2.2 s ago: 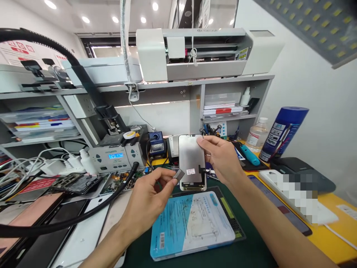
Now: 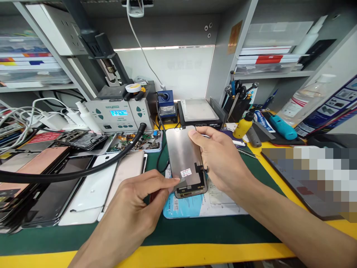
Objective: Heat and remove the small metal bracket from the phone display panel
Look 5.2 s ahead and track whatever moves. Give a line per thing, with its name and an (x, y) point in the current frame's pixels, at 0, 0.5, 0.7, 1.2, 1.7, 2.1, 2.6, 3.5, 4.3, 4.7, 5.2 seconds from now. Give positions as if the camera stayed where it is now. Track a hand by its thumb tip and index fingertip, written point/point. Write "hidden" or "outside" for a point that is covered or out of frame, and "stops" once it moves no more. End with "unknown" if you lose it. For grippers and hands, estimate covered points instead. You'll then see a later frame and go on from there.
metal razor blade: (182, 183) (182, 184) (183, 183) (182, 184) (183, 185) (184, 185) (185, 185) (182, 185) (185, 185) (179, 184) (170, 178)
left hand: (172, 187)/(183, 183) (174, 188)/(185, 184) (175, 189)/(185, 183) (175, 189)/(186, 184) (177, 189)/(187, 185) (177, 189)/(188, 186) (179, 189)/(190, 186) (176, 191)/(184, 183) (179, 188)/(190, 181) (177, 184)/(176, 179) (172, 185)/(160, 177)
right hand: (189, 128)/(188, 134) (188, 129)/(189, 134) (188, 129)/(188, 134) (188, 129)/(186, 134) (187, 129)/(186, 134) (186, 130)/(186, 134) (187, 129)/(186, 134) (189, 129)/(187, 134) (190, 129)/(187, 132) (191, 126)/(189, 132) (194, 121)/(192, 129)

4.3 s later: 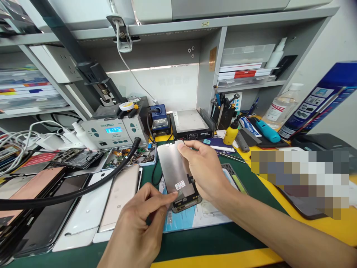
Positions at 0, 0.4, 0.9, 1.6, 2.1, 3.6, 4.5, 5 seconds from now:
phone display panel: (178, 176) (177, 175) (177, 173) (185, 167) (170, 141) (156, 133) (153, 137) (148, 138)
metal razor blade: (179, 196) (174, 196) (165, 190) (156, 157) (147, 192) stops
yellow needle-tip squeeze bottle: (231, 134) (231, 134) (231, 134) (231, 134) (232, 135) (209, 191) (210, 193) (213, 190)
left hand: (170, 201)/(181, 193) (168, 196)/(168, 192) (161, 198)/(152, 191) (164, 166)/(157, 167) (162, 136)/(156, 146) (143, 146)/(144, 151) (143, 140)/(144, 146) (140, 137)/(141, 145)
right hand: (178, 142)/(176, 145) (178, 141)/(178, 145) (180, 136)/(180, 142) (185, 130)/(184, 135) (231, 130)/(246, 123) (206, 206)/(219, 201) (204, 203)/(217, 199) (207, 196)/(216, 195)

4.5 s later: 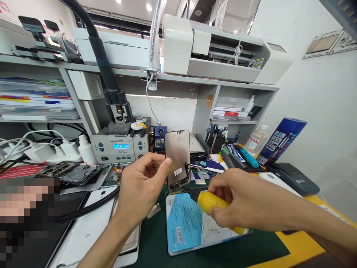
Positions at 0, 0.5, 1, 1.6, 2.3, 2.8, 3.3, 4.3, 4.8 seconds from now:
phone display panel: (178, 159) (174, 159) (163, 169) (155, 159) (151, 155) (152, 153) (160, 157) (181, 162) (182, 162)
yellow needle-tip squeeze bottle: (218, 208) (220, 205) (240, 197) (222, 160) (218, 161) (223, 154) (225, 155) (221, 152) (221, 152)
left hand: (171, 160)/(169, 165) (170, 158)/(167, 164) (163, 159)/(158, 165) (150, 154)/(143, 157) (146, 151)/(139, 153) (146, 151)/(140, 152) (157, 150)/(150, 156) (174, 166)/(173, 170) (176, 169)/(175, 173)
right hand: (217, 214)/(225, 211) (218, 209)/(223, 208) (236, 195)/(236, 194) (222, 158)/(228, 158) (218, 157)/(224, 157) (222, 149)/(228, 151) (222, 150)/(229, 148) (180, 197)/(176, 190) (181, 197)/(177, 193)

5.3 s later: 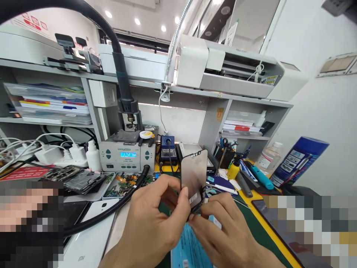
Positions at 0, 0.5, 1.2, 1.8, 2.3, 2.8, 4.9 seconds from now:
phone display panel: (194, 180) (197, 182) (198, 182) (205, 188) (170, 166) (152, 159) (197, 195)
metal razor blade: (156, 235) (156, 235) (156, 235) (156, 235) (156, 235) hidden (193, 220)
left hand: (186, 189)/(186, 197) (179, 198)/(184, 203) (182, 195)/(186, 204) (183, 203)/(188, 212) (165, 170)/(159, 178) (146, 159)/(140, 166) (192, 196)/(189, 199)
right hand: (203, 219)/(193, 219) (200, 219)/(195, 223) (200, 222)/(195, 224) (199, 219)/(207, 234) (182, 235)/(181, 237) unknown

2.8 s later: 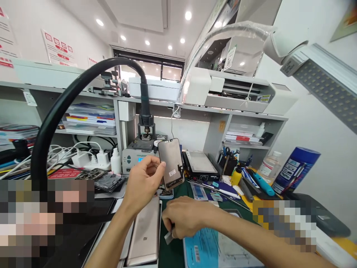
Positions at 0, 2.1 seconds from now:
phone display panel: (171, 163) (204, 193)
left hand: (168, 163)/(162, 168) (200, 194)/(197, 196)

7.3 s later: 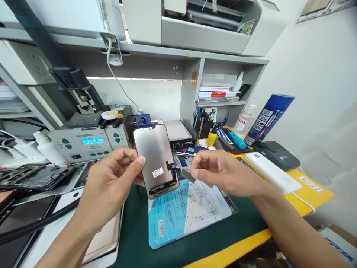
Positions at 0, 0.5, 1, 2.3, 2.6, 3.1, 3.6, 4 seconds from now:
phone display panel: (156, 160) (154, 158) (157, 160) (156, 167) (155, 167) (155, 168) (159, 171) (159, 170)
metal razor blade: (188, 175) (184, 175) (183, 177) (174, 185) (172, 185) (171, 189) stops
left hand: (148, 157)/(143, 161) (147, 157)/(141, 158) (149, 158)/(143, 158) (151, 157)/(146, 163) (150, 157)/(145, 165) (149, 158)/(145, 166) (151, 159)/(148, 169) (152, 159)/(148, 168)
right hand: (192, 175)/(197, 177) (188, 173)/(191, 177) (186, 176)/(188, 181) (174, 183)/(177, 189) (171, 184)/(175, 189) (173, 190)/(176, 194) (171, 193)/(175, 198) (170, 194)/(174, 201)

